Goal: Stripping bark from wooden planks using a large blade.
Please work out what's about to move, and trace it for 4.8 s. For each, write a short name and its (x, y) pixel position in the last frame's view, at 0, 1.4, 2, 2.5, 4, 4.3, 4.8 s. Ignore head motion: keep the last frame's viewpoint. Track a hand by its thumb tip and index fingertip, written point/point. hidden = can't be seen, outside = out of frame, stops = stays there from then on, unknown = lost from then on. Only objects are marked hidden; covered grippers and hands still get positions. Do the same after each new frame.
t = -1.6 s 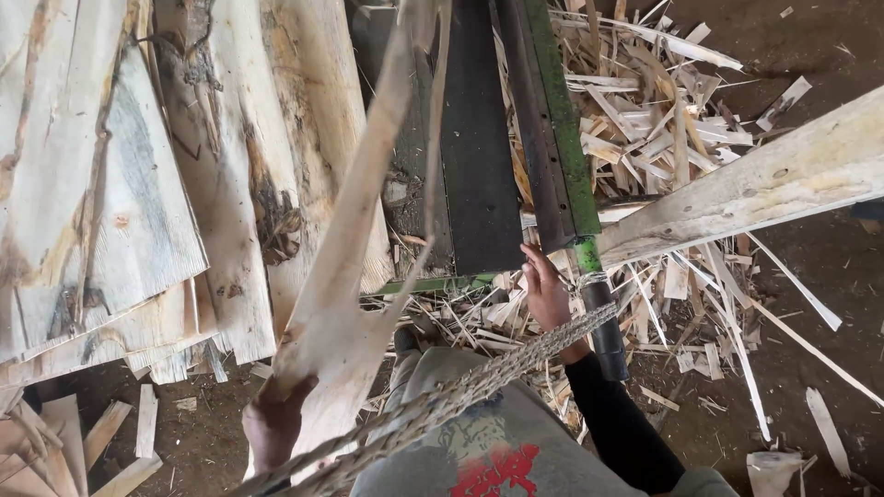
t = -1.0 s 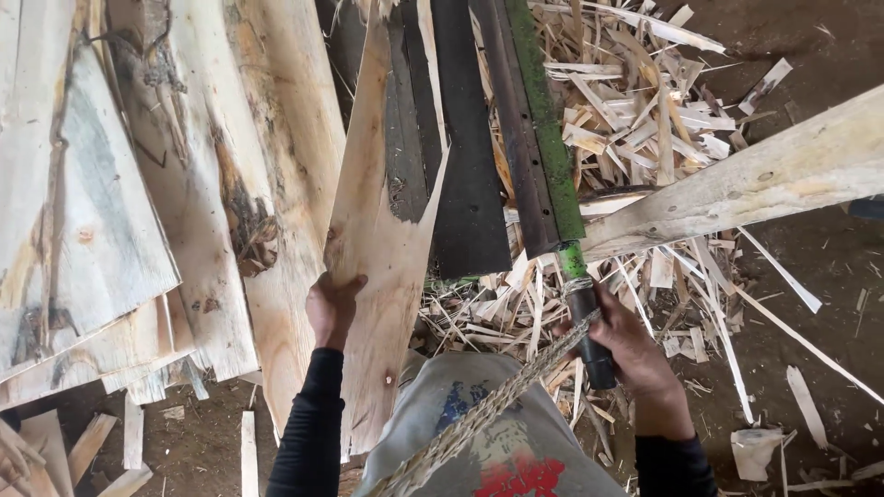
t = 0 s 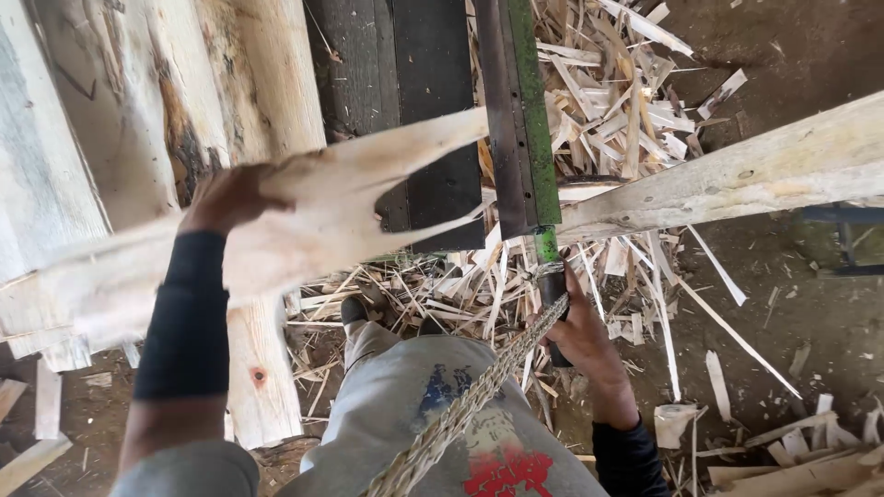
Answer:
green lever blade with black handle: (522, 138) (521, 143) (526, 167) (530, 165) (499, 161) (515, 162) (527, 170)
forked veneer sheet with a dark knot: (283, 221) (296, 188) (389, 175) (417, 175) (426, 132) (389, 153) (393, 151)
left hand: (294, 213)/(280, 177) (270, 183)/(268, 177) (364, 261)/(333, 245) (414, 285)/(410, 274) (421, 215)/(417, 203) (387, 242)/(359, 217) (453, 219)/(418, 185)
right hand: (530, 316)/(555, 250) (534, 315)/(548, 299) (536, 313)/(551, 295) (544, 320)/(552, 295) (521, 316)/(535, 293) (545, 323)/(552, 286) (547, 310)/(538, 280)

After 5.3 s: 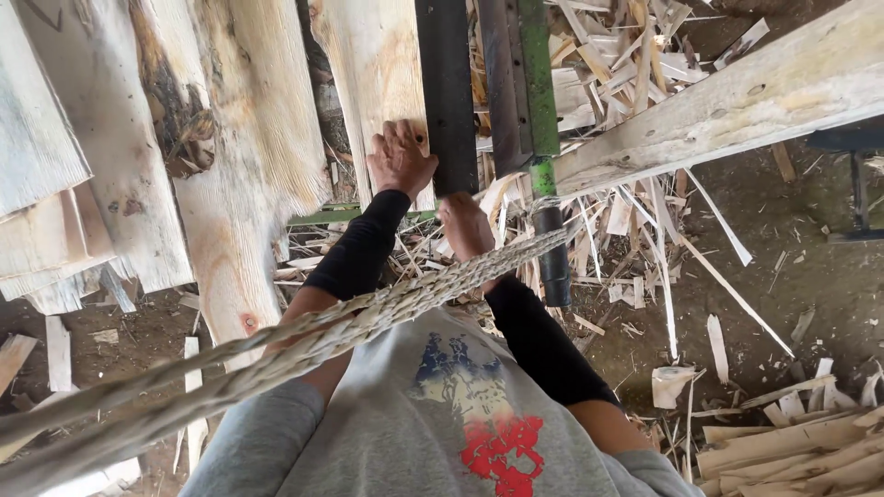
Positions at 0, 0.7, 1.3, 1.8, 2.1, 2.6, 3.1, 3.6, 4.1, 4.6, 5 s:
green lever blade with black handle: (522, 97) (522, 97) (518, 80) (500, 91) (495, 97) (511, 93) (488, 97) (490, 95) (495, 92) (498, 92) (490, 103)
forked veneer sheet with a dark knot: (380, 83) (384, 76) (446, 73) (450, 71) (450, 79) (458, 89) (444, 71) (391, 101) (400, 108) (398, 111) (343, 90)
left hand: (433, 159)/(405, 129) (371, 140)/(374, 119) (427, 132)/(409, 98) (436, 110)/(428, 83) (439, 105)/(429, 82) (436, 107)/(428, 81) (433, 108)/(419, 87) (353, 146)/(356, 142) (299, 87)/(323, 99) (313, 84)/(328, 91) (291, 101)/(304, 104)
right hand: (444, 208)/(447, 212) (565, 240)/(541, 233) (541, 266)/(545, 215) (522, 262)/(536, 214) (511, 264)/(531, 216) (517, 245)/(535, 213) (497, 263)/(513, 234) (513, 271)/(525, 231) (518, 251)/(526, 225) (513, 251)/(531, 220) (502, 253)/(516, 232)

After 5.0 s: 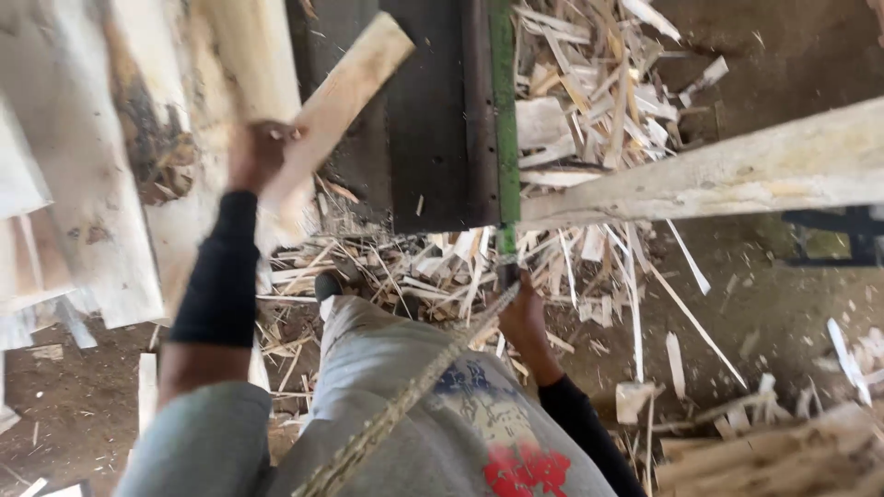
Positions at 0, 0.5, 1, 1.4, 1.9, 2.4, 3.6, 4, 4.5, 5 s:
green lever blade with black handle: (492, 138) (504, 118) (508, 142) (530, 100) stops
forked veneer sheet with a dark knot: (336, 110) (324, 189) (64, 206) (77, 180) stops
long notched veneer strip: hidden hidden hidden hidden hidden hidden (468, 9) (398, 65) (390, 71) (406, 112)
left hand: (282, 128)/(297, 131) (304, 246)/(306, 227) (162, 230)/(94, 209) (434, 165)/(408, 139) (427, 148)/(399, 124) (421, 149)/(393, 126) (399, 58)/(411, 44) (338, 18)/outside (353, 84)/(331, 27) (380, 191)/(377, 155)
right hand: (499, 292)/(513, 270) (513, 309)/(527, 273) (526, 306)/(538, 269) (552, 293)/(536, 277) (482, 186)/(482, 174) (484, 153)/(485, 144) (506, 160)/(508, 121) (463, 189)/(460, 153) (456, 177)/(451, 145) (466, 207)/(454, 177)

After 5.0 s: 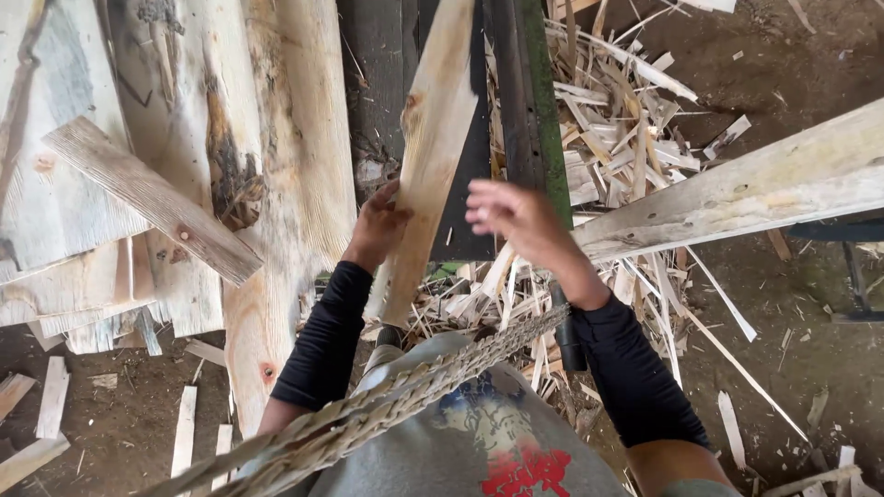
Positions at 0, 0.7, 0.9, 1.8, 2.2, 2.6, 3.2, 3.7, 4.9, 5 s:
green lever blade with black handle: (532, 145) (537, 156) (536, 155) (535, 159) (527, 152) (534, 163) (515, 171) (506, 175) (519, 160) (518, 167)
long notched veneer strip: (434, 145) (431, 170) (436, 169) (417, 169) (406, 134) (401, 148) (429, 171) (410, 177) (462, 151) (466, 150)
left hand: (410, 211)/(408, 182) (403, 229)/(396, 224) (409, 233)/(404, 222) (396, 124)/(362, 106) (381, 100)/(372, 90) (398, 155)/(393, 151) (401, 186)/(401, 189) (408, 185)/(409, 186) (445, 163)/(439, 133) (441, 157)/(443, 131)
right hand: (484, 211)/(474, 189) (578, 263)/(581, 242) (585, 271)/(574, 256) (545, 298)/(559, 274) (542, 300)/(562, 270) (543, 303)/(558, 285) (529, 316)/(542, 288) (520, 312)/(528, 289) (535, 313)/(554, 278) (528, 312)/(550, 281)

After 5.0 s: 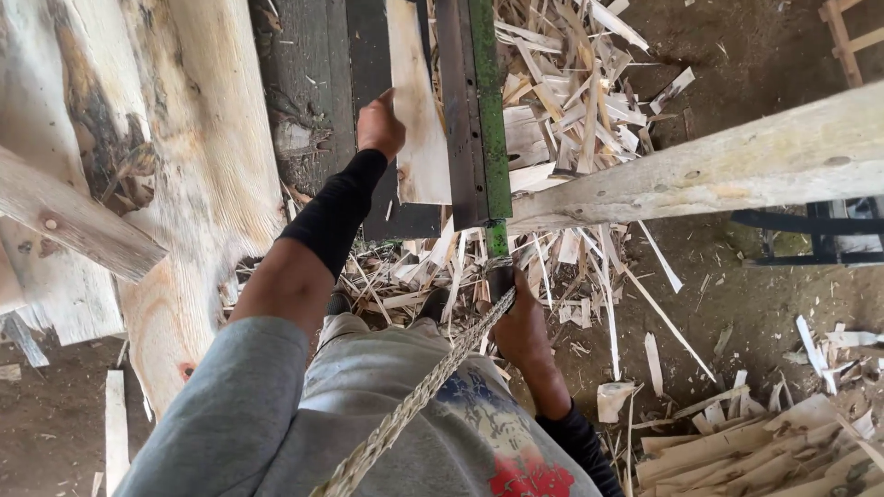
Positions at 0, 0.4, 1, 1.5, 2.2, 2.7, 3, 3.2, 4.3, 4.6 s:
green lever blade with black handle: (472, 138) (462, 145) (452, 153) (465, 135) (484, 144) (486, 103) stops
long notched veneer strip: (417, 108) (416, 106) (417, 130) (379, 137) (95, 111) stops
wide ragged veneer piece with a thin tail: (524, 135) (524, 135) (524, 135) (524, 135) (524, 135) (524, 135) (524, 135) (524, 135) (504, 131) (509, 123)
short pale split veneer strip: hidden hidden hidden hidden (511, 173) (511, 173) (511, 173) (511, 173) (522, 176) (536, 149)
left hand: (388, 119)/(389, 87) (393, 118)/(399, 84) (399, 114)/(400, 89) (372, 167)/(367, 161) (254, 178)/(216, 154) (376, 172)/(349, 156) (379, 169)/(352, 156) (384, 167)/(356, 153) (395, 158)/(366, 141) (394, 161)/(367, 143)
right hand: (481, 302)/(504, 268) (464, 300)/(486, 267) (460, 296)/(471, 272) (475, 297)/(491, 278) (476, 296)/(495, 275) (485, 265)/(469, 258) (459, 181)/(479, 174) (456, 186)/(474, 182) (471, 192)/(474, 195) (496, 175)/(495, 167)

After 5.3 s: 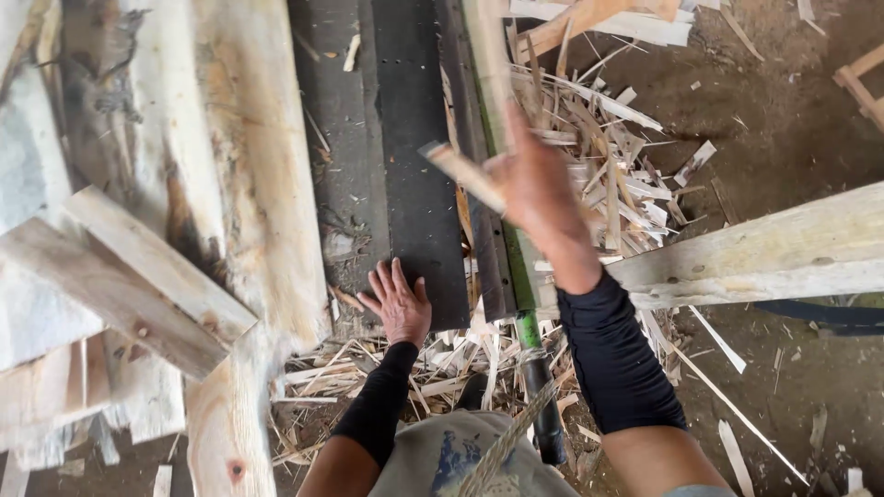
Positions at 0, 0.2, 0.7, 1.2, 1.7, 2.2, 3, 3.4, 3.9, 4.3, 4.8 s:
green lever blade with black handle: (492, 221) (492, 221) (492, 221) (492, 221) (492, 221) (492, 221) (492, 221) (492, 221) (492, 221) (488, 230) (475, 232)
wide ragged veneer piece with a thin tail: (490, 62) (391, 107) (402, 154) (402, 154) (402, 180) (371, 233) (371, 233) (371, 233) (402, 203) (423, 213) (415, 208)
short pale split veneer strip: (425, 186) (349, 160) (341, 204) (339, 198) (324, 219) (229, 261) (283, 255) (509, 165) hidden hidden hidden
small dark-edged wood scrap: (464, 175) (366, 306) (433, 267) (433, 267) (433, 267) (417, 261) (377, 336) (401, 340) (432, 381) hidden hidden
left hand: (418, 277)/(391, 257) (394, 297)/(380, 281) (372, 301)/(365, 294) (375, 231)/(361, 231) (341, 269)/(335, 263) (274, 301)/(250, 290) (307, 318)/(299, 299) (425, 205)/(390, 147) (404, 246)/(353, 226) (405, 239)/(391, 234) (403, 231)/(390, 227)
right hand: (504, 161)/(508, 107) (383, 307)/(350, 259) (573, 291)/(571, 275) (455, 341)/(463, 317) (428, 362)/(430, 355) (419, 287)/(413, 251) (425, 321)/(416, 316) (426, 332)/(421, 328) (450, 357)/(437, 347) (553, 375)/(525, 356) (503, 392)/(523, 338)

